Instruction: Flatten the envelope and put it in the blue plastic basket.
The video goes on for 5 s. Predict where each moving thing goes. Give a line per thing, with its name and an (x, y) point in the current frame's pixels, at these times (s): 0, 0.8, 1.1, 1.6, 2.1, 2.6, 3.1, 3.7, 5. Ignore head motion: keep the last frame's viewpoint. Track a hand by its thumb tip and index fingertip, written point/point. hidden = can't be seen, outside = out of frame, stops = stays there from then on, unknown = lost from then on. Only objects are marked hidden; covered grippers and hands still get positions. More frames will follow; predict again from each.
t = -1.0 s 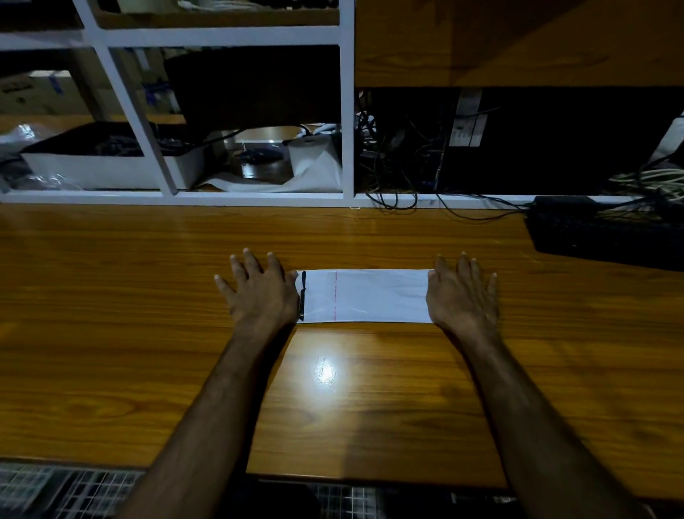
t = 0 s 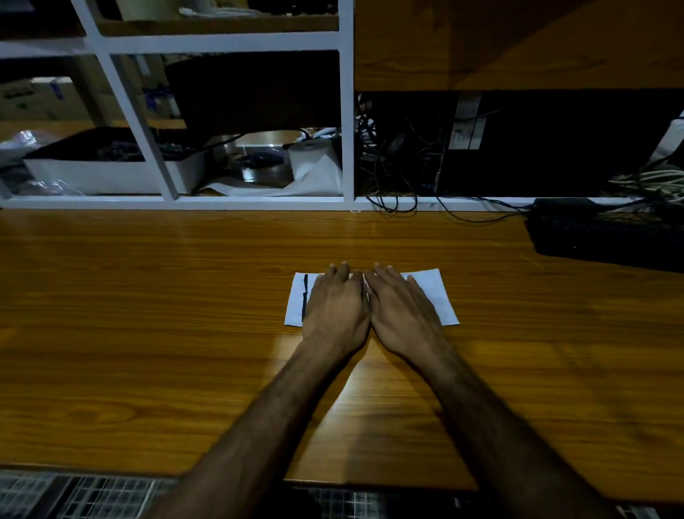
left hand: (365, 289)/(357, 271) (355, 291)/(331, 267) (342, 289)/(318, 265) (315, 288)/(296, 264) (296, 289)/(283, 268) (351, 285)/(351, 281) (368, 297)/(353, 272) (365, 301)/(333, 272) (301, 311)/(286, 282)
right hand: (368, 289)/(366, 266) (379, 295)/(388, 265) (391, 295)/(401, 264) (422, 293)/(431, 262) (440, 289)/(448, 264) (396, 281)/(394, 263) (373, 303)/(373, 270) (375, 296)/(406, 270) (443, 297)/(455, 274)

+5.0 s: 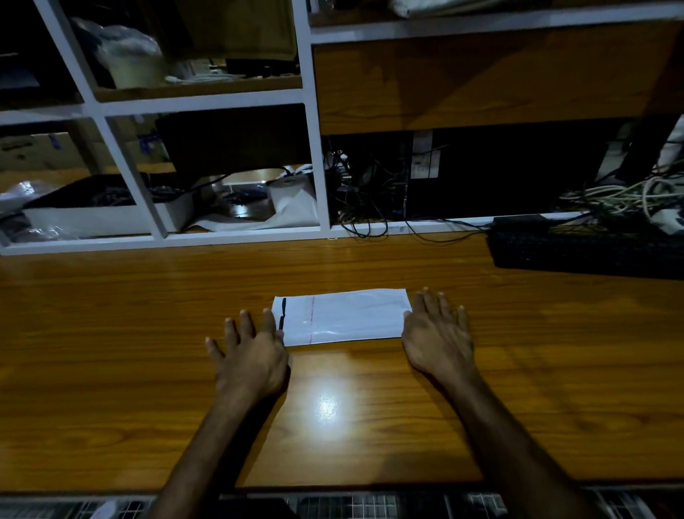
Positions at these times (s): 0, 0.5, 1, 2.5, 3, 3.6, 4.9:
white plastic envelope: (343, 317) (343, 317) (341, 317) (530, 433) outside outside outside
left hand: (279, 333)/(265, 307) (264, 332)/(261, 320) (274, 298)/(277, 296) (442, 401)/(450, 385) outside outside outside
right hand: (407, 312)/(419, 290) (421, 312)/(422, 297) (402, 304)/(413, 289) (647, 463)/(642, 452) unknown

